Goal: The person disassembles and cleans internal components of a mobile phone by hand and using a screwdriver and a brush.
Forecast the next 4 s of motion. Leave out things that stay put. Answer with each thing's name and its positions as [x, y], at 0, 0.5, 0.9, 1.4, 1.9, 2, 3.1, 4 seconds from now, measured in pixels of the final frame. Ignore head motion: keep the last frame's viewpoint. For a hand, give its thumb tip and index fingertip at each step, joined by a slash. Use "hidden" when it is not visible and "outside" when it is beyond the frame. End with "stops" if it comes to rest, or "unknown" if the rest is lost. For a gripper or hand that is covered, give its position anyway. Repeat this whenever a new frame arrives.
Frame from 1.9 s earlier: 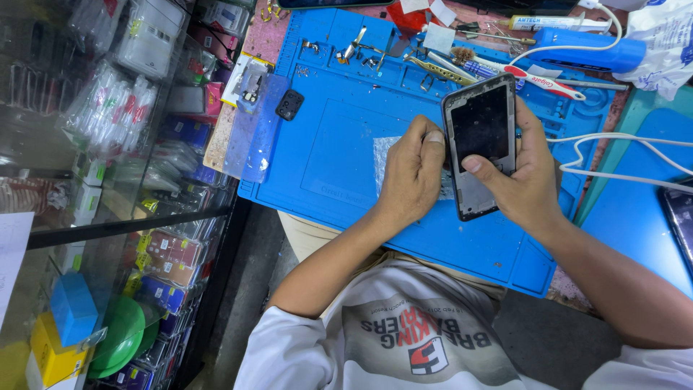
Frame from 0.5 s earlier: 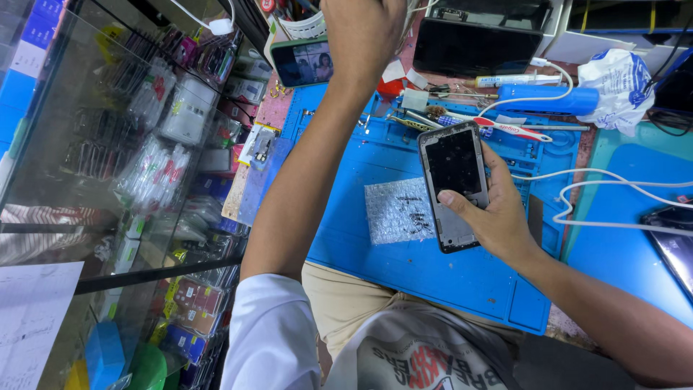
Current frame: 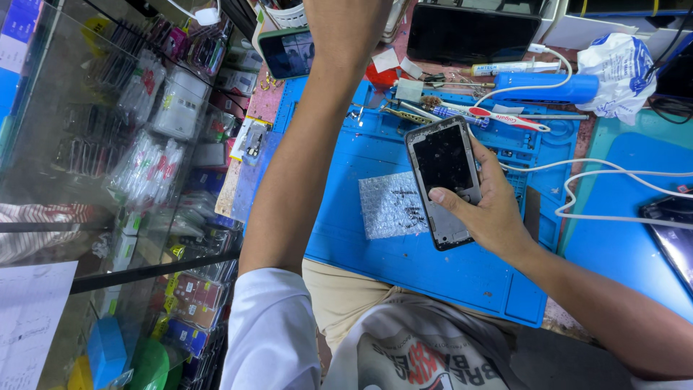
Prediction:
opened phone body: [446, 184] [445, 184] [440, 189] [440, 192] [443, 193] [450, 205] [417, 191] [419, 185]
right hand: [434, 193]/[457, 137] [435, 192]/[452, 141] [429, 199]/[446, 148] [430, 202]/[442, 154] [437, 200]/[443, 158] [449, 195]/[432, 170] [452, 190]/[443, 186] [443, 193]/[442, 190]

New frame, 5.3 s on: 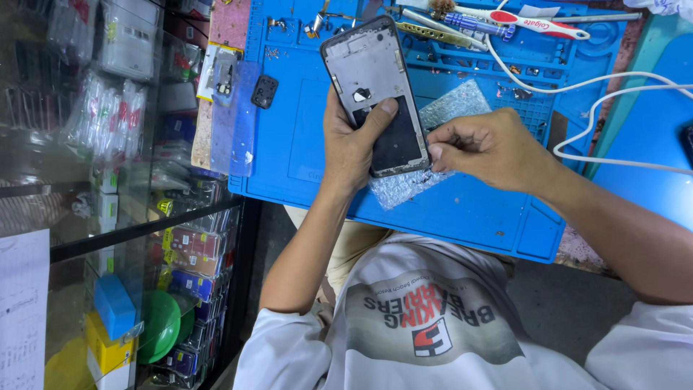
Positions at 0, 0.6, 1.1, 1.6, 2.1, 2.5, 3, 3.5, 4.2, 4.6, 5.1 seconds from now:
opened phone body: [376, 97] [400, 86] [376, 98] [400, 96] [387, 95] [376, 98] [373, 105] [384, 153] [410, 170] [370, 148] [398, 135]
bubble wrap pouch: [435, 135] [435, 135] [435, 135] [435, 135] [435, 135] [435, 135] [435, 135] [435, 135] [435, 135] [464, 131] [395, 103]
left hand: [391, 103]/[369, 73] [414, 106]/[387, 76] [397, 99]/[369, 66] [415, 109]/[387, 76] [408, 103]/[379, 76] [397, 96]/[363, 72] [373, 114]/[293, 87] [374, 179]/[383, 115] [407, 207]/[401, 126] [382, 184]/[347, 117] [406, 174]/[369, 106]
right hand: [436, 152]/[427, 145] [433, 148]/[438, 140] [427, 154]/[427, 151] [429, 159]/[440, 150] [429, 152]/[433, 146] [436, 136]/[435, 124] [431, 138]/[438, 131] [439, 151]/[432, 140] [505, 62]/[498, 51] [490, 177]/[470, 147] [474, 138]/[478, 121]

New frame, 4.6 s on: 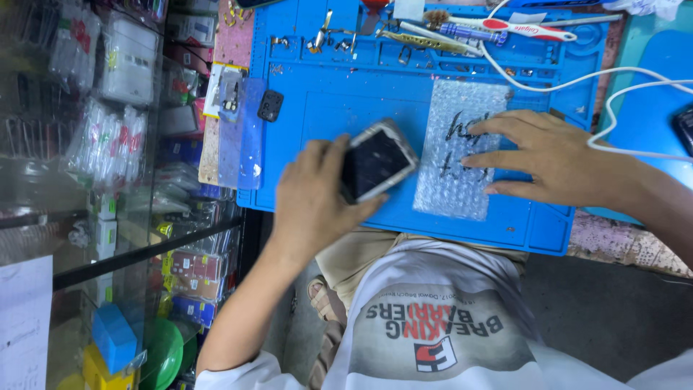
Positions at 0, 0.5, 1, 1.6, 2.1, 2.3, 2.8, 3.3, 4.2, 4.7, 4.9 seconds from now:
opened phone body: [370, 165] [397, 151] [417, 170] [382, 149] [390, 154] [393, 164] [394, 159] [401, 157] [397, 152] [394, 149] [383, 147]
bubble wrap pouch: [460, 148] [385, 126] stops
slim silver pen-shaped tool: [439, 38] [439, 38] [439, 38] [401, 28] [433, 86] [453, 122] [485, 87] [442, 149] [448, 148] [445, 141] [445, 123]
left hand: [383, 200]/[346, 135] [407, 189]/[368, 124] [414, 203]/[404, 134] [409, 196]/[388, 126] [404, 186]/[384, 126] [397, 160]/[389, 127] [392, 146]/[389, 131] [397, 156]/[397, 138] [394, 144]/[389, 130] [390, 138]/[383, 125] [381, 132]/[374, 122]
right hand: [491, 189]/[470, 160] [472, 152]/[475, 135] [473, 57]/[472, 50] [417, 39]/[427, 31] unknown

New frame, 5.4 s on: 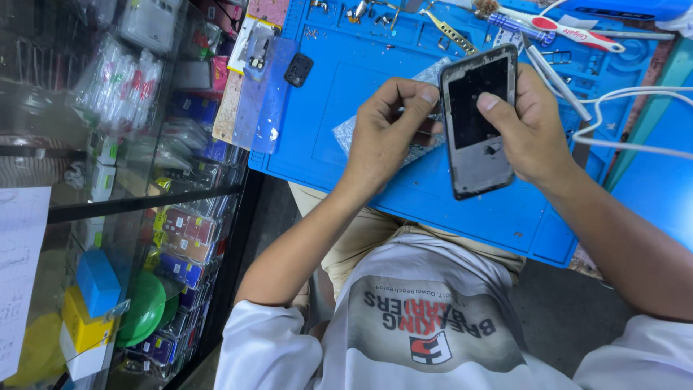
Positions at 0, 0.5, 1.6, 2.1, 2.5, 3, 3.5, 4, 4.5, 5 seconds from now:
opened phone body: [480, 121] [465, 135] [466, 143] [481, 133] [476, 138] [474, 139] [471, 119] [410, 116] [416, 116] [403, 105]
red and white toothbrush: [568, 32] [568, 32] [568, 32] [568, 32] [568, 32] [568, 32] [568, 32] [568, 32] outside [462, 45]
SIM card tray: hidden hidden [419, 120] [389, 114] [372, 82] [356, 42] outside stops
left hand: [433, 100]/[433, 90] [413, 107]/[415, 112] [414, 121]/[417, 120] [373, 117]/[379, 111] [356, 87]/[362, 83] outside [439, 154]/[437, 123] [392, 134]/[374, 91] [400, 162]/[365, 96] [391, 153]/[355, 127]
right hand: [483, 99]/[480, 79] [463, 111]/[460, 92] [457, 116]/[468, 71] [478, 98]/[493, 59] [469, 107]/[482, 64] [474, 98]/[481, 62] [504, 97]/[501, 53] [580, 60]/[582, 44] [560, 27]/[573, 17] [515, 103]/[494, 80]

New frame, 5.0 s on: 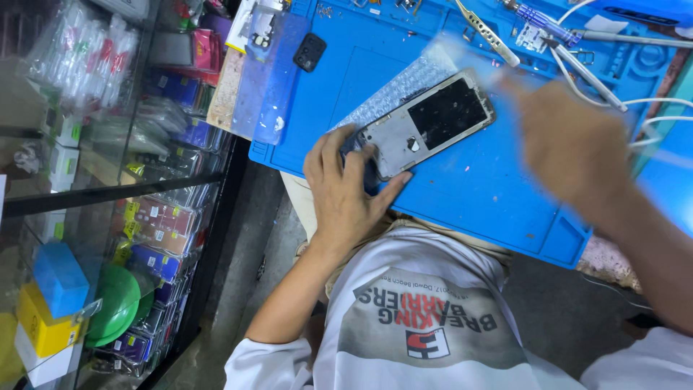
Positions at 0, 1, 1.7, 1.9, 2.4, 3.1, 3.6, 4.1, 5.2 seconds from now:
opened phone body: [420, 128] [426, 130] [428, 125] [432, 123] [451, 138] [387, 103] [392, 95] [393, 92] [419, 100]
red and white toothbrush: [493, 70] [506, 87] [472, 151] [470, 155] [602, 88] [595, 86] stops
left hand: [405, 177]/[367, 150] [413, 180]/[394, 128] [418, 178]/[352, 109] [418, 178]/[352, 109] [414, 179]/[351, 75] [414, 108]/[372, 46] [435, 108]/[375, 51] [440, 106]/[376, 51] [461, 118]/[385, 50]
right hand: [536, 127]/[516, 101] [530, 118]/[506, 87] [507, 185]/[479, 150] [550, 151]/[527, 111] [511, 141]/[511, 112] [462, 155]/[454, 125] [444, 165]/[440, 146] [444, 163]/[440, 147] [449, 146]/[455, 142]

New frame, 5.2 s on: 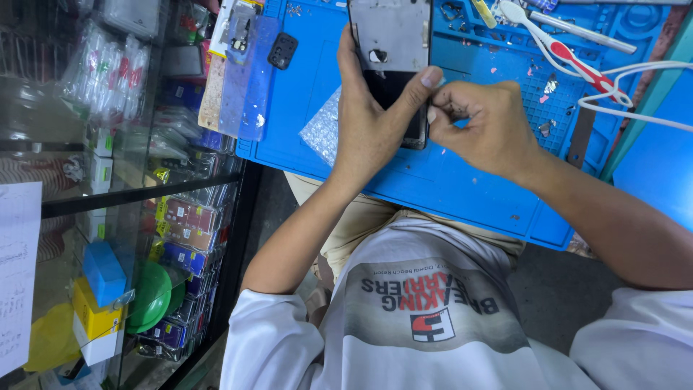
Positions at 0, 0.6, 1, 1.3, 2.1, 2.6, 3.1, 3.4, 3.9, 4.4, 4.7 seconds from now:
opened phone body: [392, 67] [420, 53] [428, 55] [426, 66] [416, 94] [401, 43] [332, 61] [337, 60] [343, 54] [371, 60] [394, 69]
left hand: [432, 80]/[357, 21] [442, 94]/[376, 13] [450, 105]/[386, 20] [446, 112]/[384, 27] [419, 137]/[402, 44] [394, 96]/outside [367, 81]/[311, 33] [373, 80]/[310, 28] [409, 99]/[301, 38] [416, 126]/[316, 34] [427, 134]/[342, 34]
right hand: [430, 115]/[436, 111] [458, 79]/[453, 57] [475, 61]/[468, 38] [482, 50]/[467, 40] [470, 104]/[448, 53] [462, 74]/[449, 27] [414, 121]/[397, 81] [415, 124]/[401, 81] [422, 117]/[419, 88] [431, 128]/[424, 66] [431, 116]/[418, 70]

